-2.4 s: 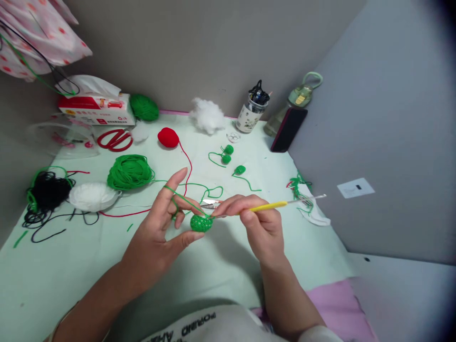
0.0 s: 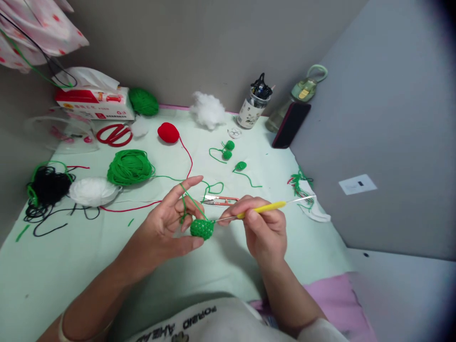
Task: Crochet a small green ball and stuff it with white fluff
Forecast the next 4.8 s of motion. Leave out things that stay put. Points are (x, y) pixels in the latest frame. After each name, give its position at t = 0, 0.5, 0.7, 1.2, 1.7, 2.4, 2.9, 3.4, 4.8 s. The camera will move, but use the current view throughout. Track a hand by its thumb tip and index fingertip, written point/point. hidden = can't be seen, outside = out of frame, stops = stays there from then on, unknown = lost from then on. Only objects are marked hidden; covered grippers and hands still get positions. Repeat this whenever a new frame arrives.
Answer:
yellow-handled crochet hook: (262, 209) (255, 206) (249, 206) (259, 225) (255, 217) (256, 204) (253, 217) (231, 280) (263, 210)
left hand: (205, 236)/(198, 178) (197, 243)/(205, 192) (204, 235)/(201, 183) (207, 227)/(207, 185) (210, 235)/(209, 191) (205, 232)/(208, 193) (202, 230)/(207, 196) (215, 235)/(207, 191) (200, 224)/(207, 214)
right hand: (247, 210)/(233, 212) (242, 206)/(233, 215) (234, 208)/(220, 214) (233, 218)/(225, 212) (236, 215)/(224, 219) (239, 210)/(227, 214) (228, 220)/(215, 224) (209, 234)/(201, 237) (248, 209)/(235, 210)

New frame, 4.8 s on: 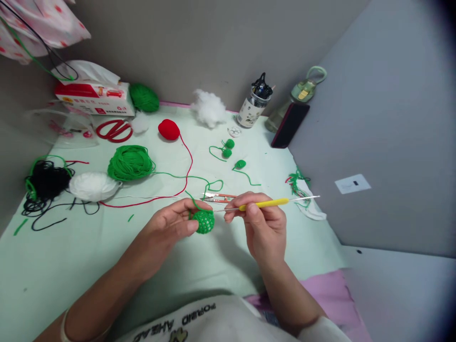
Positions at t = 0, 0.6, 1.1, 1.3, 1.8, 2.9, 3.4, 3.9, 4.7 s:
yellow-handled crochet hook: (264, 204) (265, 204) (265, 205) (263, 205) (260, 206) (255, 212) (251, 236) (260, 204) (250, 198)
left hand: (202, 218)/(208, 209) (201, 218)/(208, 209) (200, 217)/(207, 210) (202, 217)/(208, 210) (204, 219)/(212, 200) (206, 228)/(205, 184) (211, 225)/(209, 190) (202, 225)/(211, 195) (206, 225)/(213, 192)
right hand: (250, 204)/(237, 204) (248, 204)/(236, 204) (248, 204)/(236, 206) (247, 203)/(236, 205) (244, 206)/(232, 207) (237, 211)/(225, 211) (220, 221)/(213, 214) (247, 204)/(238, 206) (235, 201)/(225, 206)

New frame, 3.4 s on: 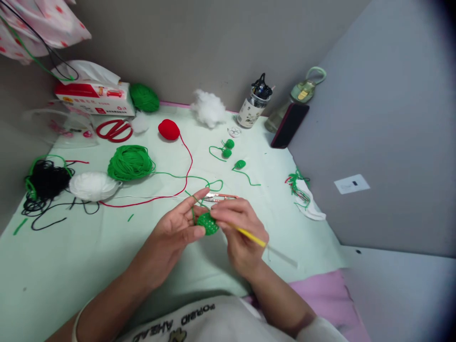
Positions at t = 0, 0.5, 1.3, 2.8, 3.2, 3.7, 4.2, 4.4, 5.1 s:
small green crocheted ball: (207, 223) (200, 225) (203, 222) (207, 224) (201, 224) (197, 230) (196, 230) (198, 231) (195, 228)
yellow-handled crochet hook: (249, 236) (258, 205) (248, 198) (228, 274) (257, 237) (253, 208) (249, 204) (247, 202) (246, 201)
left hand: (210, 225)/(208, 190) (200, 225)/(209, 195) (204, 225)/(212, 192) (212, 225)/(208, 193) (208, 232)/(206, 189) (198, 238)/(209, 204) (192, 224)/(210, 204) (194, 225)/(213, 203) (194, 221)/(211, 199)
right hand: (219, 221)/(211, 214) (245, 204)/(236, 206) (233, 201)/(223, 206) (209, 233)/(201, 234) (228, 229)/(219, 222) (237, 211)/(229, 212) (236, 207)/(228, 211) (236, 205)/(228, 210) (235, 201)/(227, 205)

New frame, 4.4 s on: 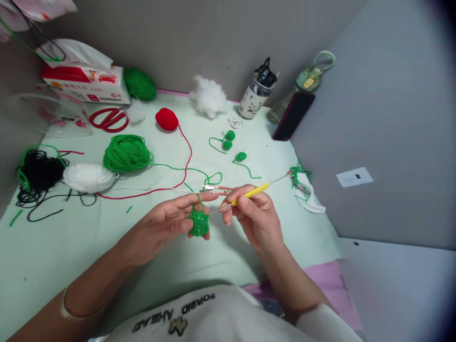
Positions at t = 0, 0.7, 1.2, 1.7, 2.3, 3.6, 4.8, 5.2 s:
small green crocheted ball: (199, 223) (196, 220) (200, 213) (203, 214) (211, 225) (202, 216) (207, 225) (206, 208)
yellow-handled crochet hook: (251, 194) (249, 192) (234, 202) (231, 193) (233, 193) (221, 192) (224, 193) (233, 193)
left hand: (195, 217)/(214, 195) (195, 213)/(213, 190) (209, 217)/(209, 179) (212, 219)/(212, 182) (202, 207)/(216, 208) (212, 215)/(208, 184) (212, 217)/(224, 192) (209, 195)/(210, 179)
right hand: (239, 197)/(230, 202) (237, 192)/(229, 197) (209, 206)/(203, 203) (209, 198)/(208, 198) (212, 208)/(210, 207) (208, 198)/(209, 203) (215, 190)/(200, 201) (217, 194)/(206, 188)

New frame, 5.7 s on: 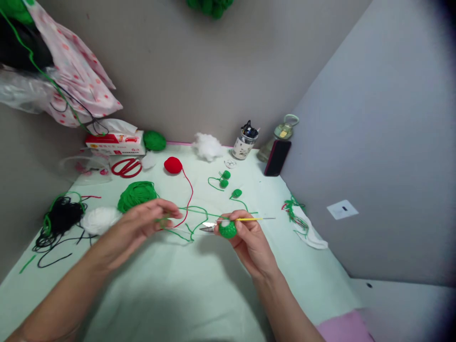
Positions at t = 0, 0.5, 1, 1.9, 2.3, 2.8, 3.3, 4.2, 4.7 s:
small green crocheted ball: (227, 228) (218, 233) (224, 218) (217, 217) (217, 218) (213, 219) (215, 222) stops
yellow-handled crochet hook: (245, 219) (239, 215) (253, 212) (247, 226) (257, 217) (255, 220) (257, 213) (270, 210) (270, 212)
left hand: (166, 205)/(174, 209) (196, 186)/(190, 209) (113, 222)/(181, 232) (214, 219)/(215, 190) (216, 224)/(205, 182) (216, 222)/(200, 184) (220, 227)/(205, 188) (216, 224)/(215, 195) (217, 225)/(217, 198)
right hand: (235, 219)/(231, 220) (227, 219)/(222, 223) (232, 211)/(229, 211) (223, 213)/(221, 209) (235, 211)/(229, 206) (230, 215)/(228, 210) (238, 211)/(235, 210) (248, 212)/(239, 217) (247, 216)/(237, 219)

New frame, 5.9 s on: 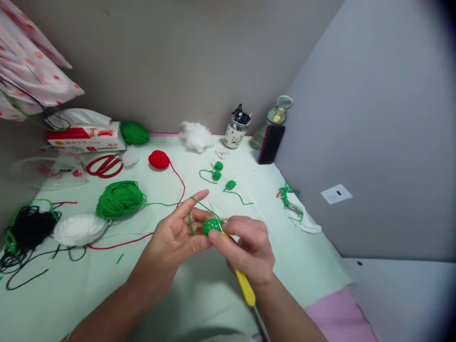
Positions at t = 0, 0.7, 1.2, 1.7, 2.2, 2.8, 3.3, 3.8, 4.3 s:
small green crocheted ball: (212, 227) (204, 227) (212, 227) (210, 226) (210, 233) (207, 232) (204, 231) (203, 231) (208, 228)
yellow-handled crochet hook: (242, 276) (259, 204) (254, 212) (253, 219) (252, 215) (253, 216) (252, 206) (247, 232) (251, 278)
left hand: (215, 230)/(207, 192) (207, 232)/(203, 187) (212, 228)/(205, 186) (214, 233)/(202, 186) (211, 240)/(201, 182) (213, 239)/(206, 187) (211, 236)/(206, 191) (208, 234)/(208, 192) (214, 232)/(208, 193)
right hand: (212, 234)/(206, 233) (243, 207)/(234, 212) (231, 215)/(224, 212) (224, 217)/(218, 215) (229, 219)/(223, 218) (229, 218)/(220, 220) (235, 211)/(223, 216) (221, 231)/(208, 235) (220, 236)/(207, 238)

